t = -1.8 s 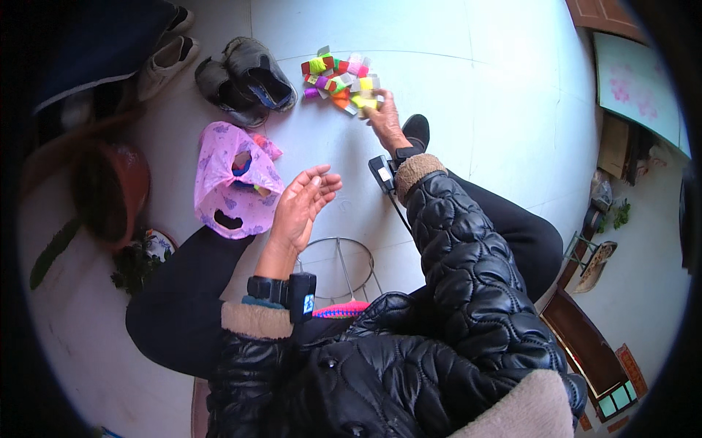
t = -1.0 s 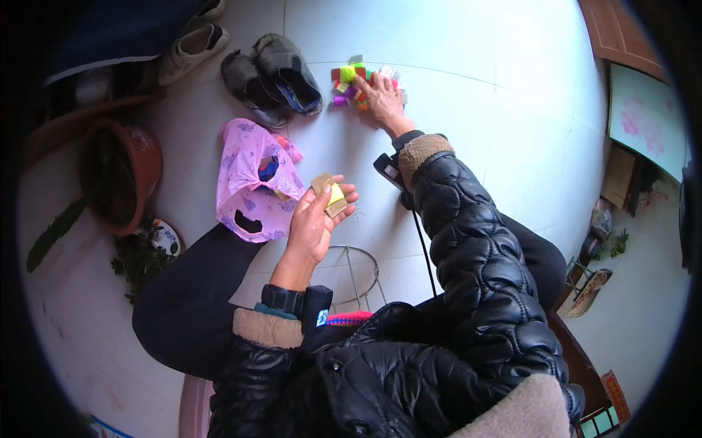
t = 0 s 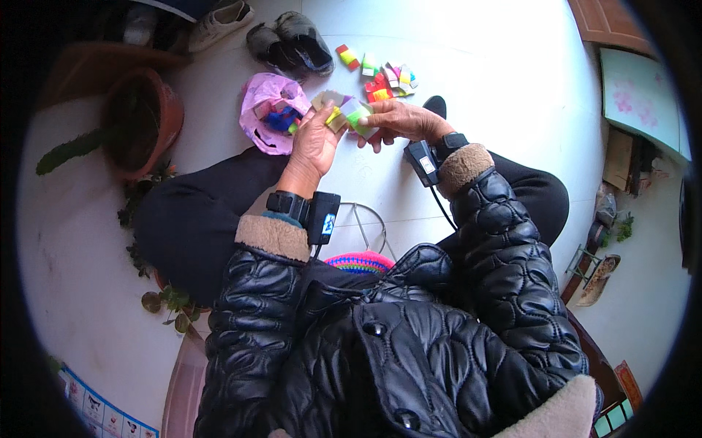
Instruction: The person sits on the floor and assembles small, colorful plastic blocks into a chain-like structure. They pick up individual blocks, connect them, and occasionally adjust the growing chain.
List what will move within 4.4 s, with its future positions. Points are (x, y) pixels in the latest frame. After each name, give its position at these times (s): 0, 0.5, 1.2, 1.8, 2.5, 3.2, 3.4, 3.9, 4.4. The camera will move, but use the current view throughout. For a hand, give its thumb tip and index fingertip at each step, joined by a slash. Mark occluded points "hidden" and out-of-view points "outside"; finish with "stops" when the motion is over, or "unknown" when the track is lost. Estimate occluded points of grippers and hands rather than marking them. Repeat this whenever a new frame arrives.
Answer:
yellow thread on tan card: (330, 113) (303, 130) (271, 130) hidden hidden hidden hidden hidden hidden
purple thread card: (348, 107) (321, 127) hidden hidden hidden hidden hidden hidden hidden
light green thread on grey card: (359, 119) (356, 108) (283, 127) hidden hidden hidden hidden hidden hidden
small purple thread spool: (348, 65) (348, 65) (348, 65) (354, 146) (299, 117) (290, 126) (288, 129) (288, 129) hidden
yellow thread on white and red card: (405, 78) (405, 78) (405, 78) (405, 78) (405, 78) (412, 80) (410, 80) (369, 60) (332, 117)
left hand: (326, 103)/(331, 95) (306, 121)/(315, 106) (275, 122)/(264, 110) (294, 103)/(294, 90) (241, 105)/(241, 91) (329, 107)/(337, 102) (334, 109)/(342, 105) (334, 104)/(339, 96) (314, 97)/(331, 92)
right hand: (362, 120)/(359, 128) (364, 123)/(357, 121) (365, 112)/(362, 111) (363, 162)/(353, 155) (313, 127)/(306, 126) (405, 88)/(417, 79) (405, 88)/(416, 79) (379, 70)/(372, 71) (394, 76)/(400, 77)

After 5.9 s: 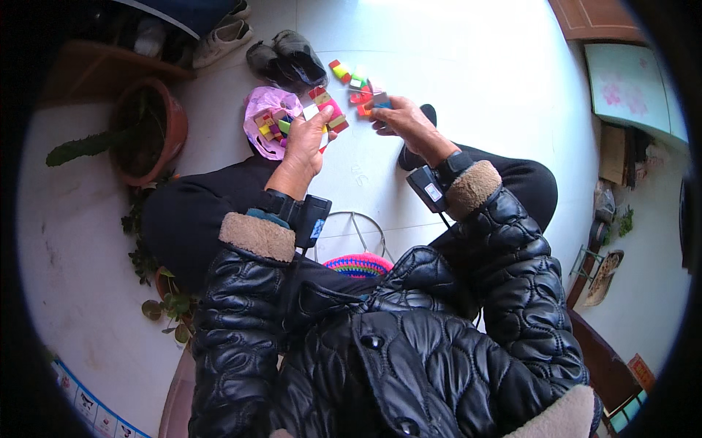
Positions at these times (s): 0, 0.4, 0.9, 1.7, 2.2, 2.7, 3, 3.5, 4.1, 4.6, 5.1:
yellow thread on white and red card: (319, 127) (337, 149) (335, 157) (287, 134) (299, 139) (313, 151) (325, 161) (298, 151) hidden hidden hidden
pink thread on red card: (328, 109) (352, 132) (347, 139) (293, 111) (311, 117) (325, 122) (339, 133) (310, 130) hidden hidden hidden
blue thread card: (381, 102) (399, 119) (402, 119) (434, 132) (398, 144) (393, 119) (355, 125) (324, 127) (284, 124) (293, 121) (293, 121)
left hand: (330, 105)/(326, 108) (354, 132)/(349, 127) (349, 139)/(343, 135) (294, 110)/(294, 108) (309, 115)/(309, 111) (318, 122)/(320, 115) (327, 126)/(337, 125) (276, 108)/(297, 108) (252, 117)/(264, 117) (316, 121)/(333, 121) (321, 116)/(335, 118)
right hand: (370, 107)/(368, 110) (381, 126)/(379, 107) (383, 133)/(381, 132) (420, 146)/(417, 142) (390, 154)/(389, 150) (379, 125)/(371, 121) (340, 129)/(333, 132) (303, 141)/(308, 130) (300, 121)/(294, 117) (394, 116)/(404, 107) (390, 122)/(389, 119)

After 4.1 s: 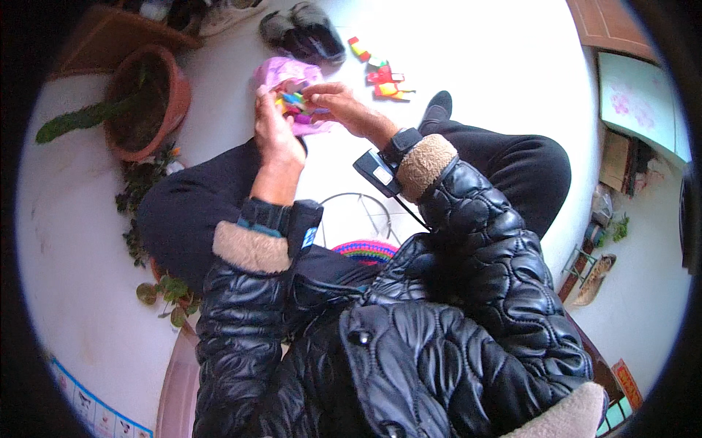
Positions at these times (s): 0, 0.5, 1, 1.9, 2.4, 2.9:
orange thread on tan card: (387, 90) (387, 90) (388, 79) (341, 113) (309, 106) hidden
neon yellow thread on red-tipped card: (401, 95) (404, 101) hidden hidden (353, 108) (369, 108)
left hand: (258, 92)/(269, 91) (329, 99)/(347, 101) (334, 94)/(349, 98) (325, 92)/(331, 90) (291, 90)/(301, 85) (347, 90)/(345, 91)
right hand: (309, 97)/(302, 93) (404, 99)/(415, 90) (399, 104)/(398, 100) (350, 136)/(337, 129) (358, 122)/(354, 124) (375, 121)/(372, 119)

